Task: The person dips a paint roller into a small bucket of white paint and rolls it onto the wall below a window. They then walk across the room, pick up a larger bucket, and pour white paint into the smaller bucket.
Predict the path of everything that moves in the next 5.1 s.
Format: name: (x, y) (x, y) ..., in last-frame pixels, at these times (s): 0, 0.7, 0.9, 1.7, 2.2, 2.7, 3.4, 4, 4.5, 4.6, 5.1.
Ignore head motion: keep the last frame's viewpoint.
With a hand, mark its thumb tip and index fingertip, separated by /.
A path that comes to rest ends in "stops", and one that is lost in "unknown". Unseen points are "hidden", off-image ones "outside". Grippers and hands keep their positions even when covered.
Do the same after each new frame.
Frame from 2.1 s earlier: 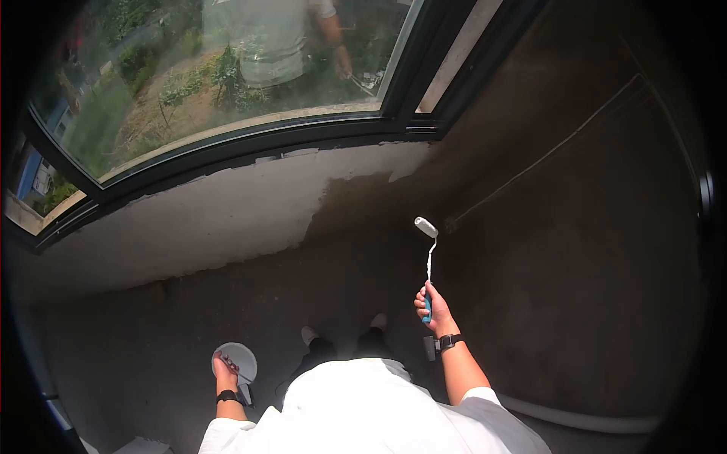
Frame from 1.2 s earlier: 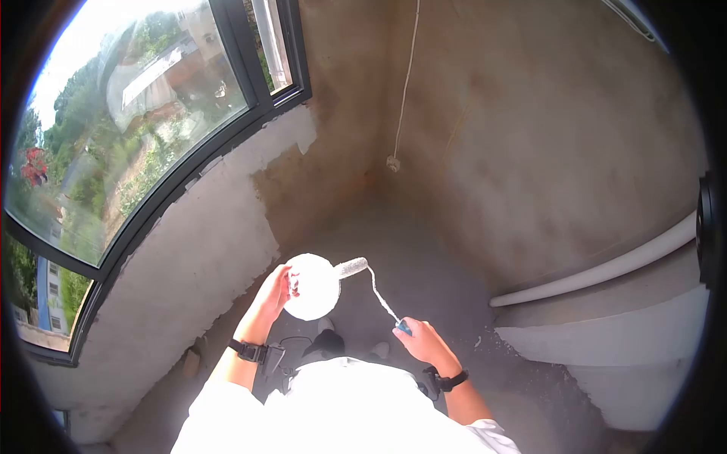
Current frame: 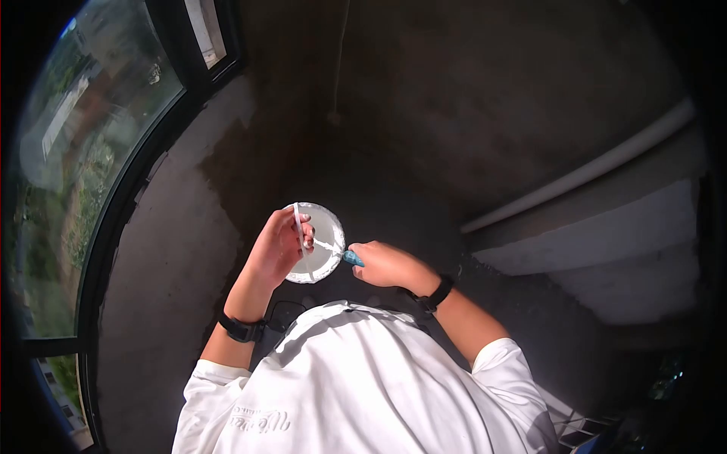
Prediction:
small white paint bucket: (312, 242) (264, 231) (272, 217) (361, 148) (353, 151) (270, 179) (178, 221) (152, 225) (181, 201) (195, 189) (249, 212)
paint roller with blue handle: (333, 249) (304, 243) (309, 242) (383, 194) (376, 194) (318, 209) (261, 234) (239, 243) (263, 211) (274, 197) (277, 158)
left hand: (288, 208)/(308, 222) (243, 193)/(257, 206) (248, 183)/(263, 196) (308, 117)/(334, 128) (300, 124)/(325, 131) (224, 171)/(244, 174) (166, 212)/(176, 211) (133, 215)/(144, 214) (159, 194)/(170, 194) (171, 188)/(183, 187) (230, 222)/(238, 221)
right hand: (357, 267)/(361, 262) (340, 264)/(342, 257) (352, 270)/(354, 258) (425, 224)/(421, 212) (417, 216)/(410, 206) (361, 223)/(361, 222) (289, 250)/(299, 253) (269, 259)/(285, 262) (298, 221)/(308, 229) (305, 205)/(313, 214) (295, 168)/(297, 174)

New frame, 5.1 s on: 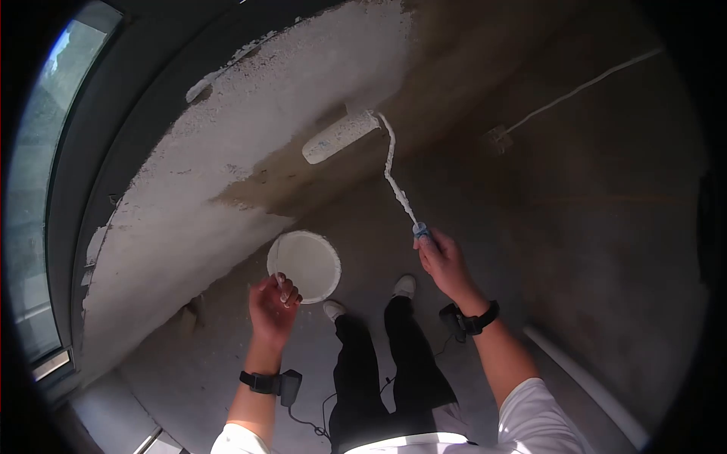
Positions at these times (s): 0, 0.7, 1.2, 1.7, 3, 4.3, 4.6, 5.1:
small white paint bucket: (303, 267) (313, 278) (310, 281) (300, 292) (269, 304) (236, 322) (224, 327) (206, 375)
paint roller with blue handle: (390, 176) (398, 168) (408, 164) (408, 170) (391, 183) (366, 192) (360, 188) (257, 317)
left hand: (266, 280)/(281, 284) (282, 285)/(293, 290) (277, 289)/(290, 296) (270, 299)/(282, 305) (241, 310)/(251, 316) (208, 326)/(219, 329) (201, 333)/(211, 335) (193, 383)/(202, 381)
right hand: (419, 237)/(417, 249) (417, 213)/(411, 227) (419, 210)/(413, 225) (419, 221)/(413, 233) (404, 227)/(398, 239) (379, 239)/(375, 250) (374, 235)/(369, 247) (292, 343)/(304, 350)

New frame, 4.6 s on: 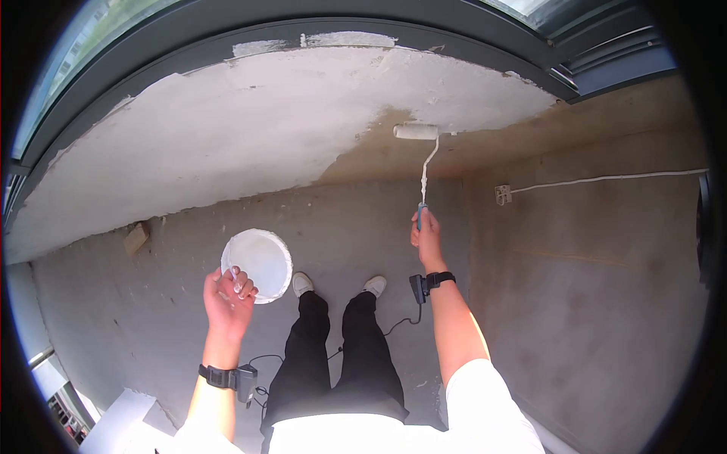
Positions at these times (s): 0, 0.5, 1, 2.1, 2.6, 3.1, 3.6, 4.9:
small white paint bucket: (257, 266) (202, 332) (186, 411) (107, 424) (64, 391) hidden hidden hidden
paint roller with blue handle: (425, 170) (307, 258) (207, 366) (99, 406) (60, 374) hidden hidden hidden
left hand: (219, 269)/(234, 274) (170, 345)/(188, 343) (176, 419)/(181, 409) (110, 434)/(105, 426) (65, 397)/(62, 390) unknown
right hand: (425, 208)/(415, 220) (345, 292)/(351, 304) (234, 372)/(244, 360) (92, 396)/(92, 397) (55, 365)/(55, 365) unknown

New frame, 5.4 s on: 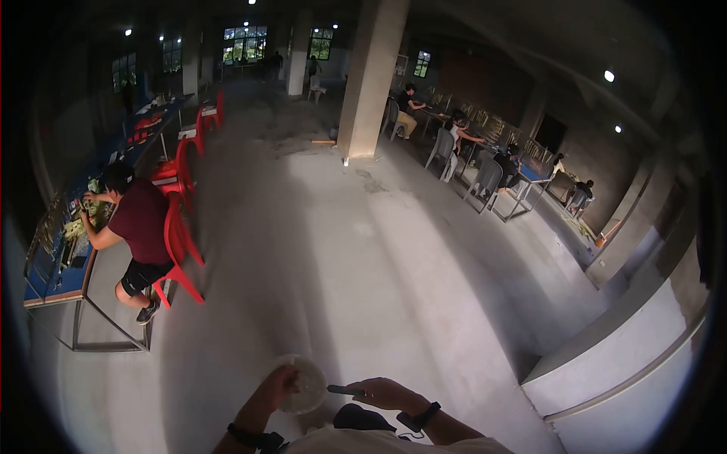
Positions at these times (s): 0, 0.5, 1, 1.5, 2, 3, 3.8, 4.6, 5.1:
small white paint bucket: (298, 385) (280, 227) (268, 159) (264, 123) (265, 110) (285, 85) (284, 79) (279, 76) (283, 70)
paint roller with blue handle: (326, 388) (297, 230) (279, 159) (272, 123) (270, 109) (288, 85) (287, 79) (282, 76) (285, 71)
left hand: (288, 369)/(295, 371) (270, 217)/(274, 221) (262, 154)/(264, 156) (258, 120)/(261, 122) (259, 107)/(261, 108) (279, 82)/(281, 83) (281, 78)/(282, 78) (277, 75)/(278, 75) (280, 69)/(281, 69)
right hand: (356, 398)/(347, 389) (315, 236)/(307, 233) (291, 159)/(288, 158) (304, 131)/(305, 133) (296, 113)/(297, 115) (305, 89)/(304, 90) (305, 86)/(305, 86) (302, 79)/(303, 81) (300, 77)/(300, 77)

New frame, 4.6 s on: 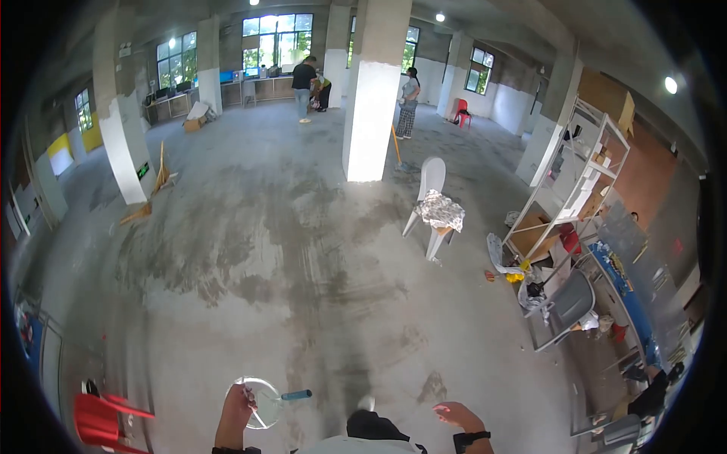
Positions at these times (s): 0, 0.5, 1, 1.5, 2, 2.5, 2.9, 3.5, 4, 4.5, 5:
small white paint bucket: (257, 403) (298, 222) (329, 159) (369, 127) (404, 116) (436, 116) (456, 112) (473, 111) (488, 109) (496, 109) (506, 111)
paint roller with blue handle: (279, 397) (312, 223) (340, 162) (376, 132) (410, 118) (440, 119) (459, 114) (476, 114) (491, 111) (499, 112) (508, 112)
left hand: (238, 384)/(245, 388) (281, 211)/(287, 214) (327, 155)/(329, 157) (366, 123)/(366, 125) (405, 114)/(405, 115) (437, 115)/(437, 116) (456, 111)/(455, 112) (475, 111)/(475, 111) (487, 109)/(487, 109) (497, 109)/(497, 109) (506, 110)/(506, 110)
right hand: (436, 412)/(434, 411) (405, 260)/(403, 261) (385, 183)/(385, 186) (398, 148)/(397, 149) (414, 129)/(421, 129) (439, 120)/(446, 119) (458, 115)/(461, 112) (479, 114)/(480, 116) (492, 111)/(492, 112) (500, 112)/(500, 113) (510, 113)/(509, 113)

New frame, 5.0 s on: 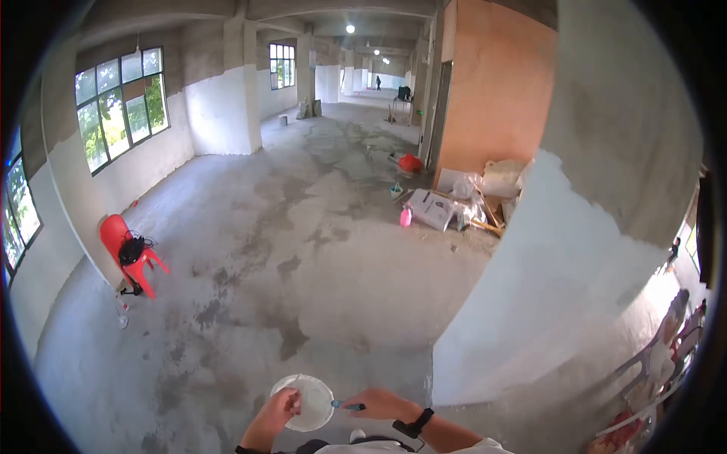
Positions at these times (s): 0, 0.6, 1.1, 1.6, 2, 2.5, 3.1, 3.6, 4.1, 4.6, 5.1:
small white paint bucket: (303, 403) (269, 229) (285, 158) (287, 133) (293, 122) (298, 110) (309, 103) (315, 96) (322, 93) (331, 87) (336, 85)
paint roller with blue handle: (331, 403) (282, 226) (294, 161) (294, 135) (299, 124) (304, 112) (313, 102) (318, 95) (325, 91) (334, 87) (338, 84)
left hand: (292, 393)/(298, 399) (273, 222)/(274, 226) (282, 154)/(284, 156) (288, 131)/(288, 131) (292, 121)/(293, 122) (298, 109)/(299, 110) (309, 101)/(309, 102) (314, 95)/(315, 96) (323, 92)/(323, 92) (331, 87)/(331, 87) (337, 85)/(337, 85)
right hand: (351, 412)/(343, 404) (294, 228)/(291, 228) (301, 162)/(298, 162) (299, 135)/(297, 134) (302, 124)/(300, 124) (307, 112)/(306, 112) (315, 103)/(314, 103) (321, 95)/(320, 95) (327, 91)/(327, 91) (336, 87)/(335, 87) (340, 84)/(340, 85)

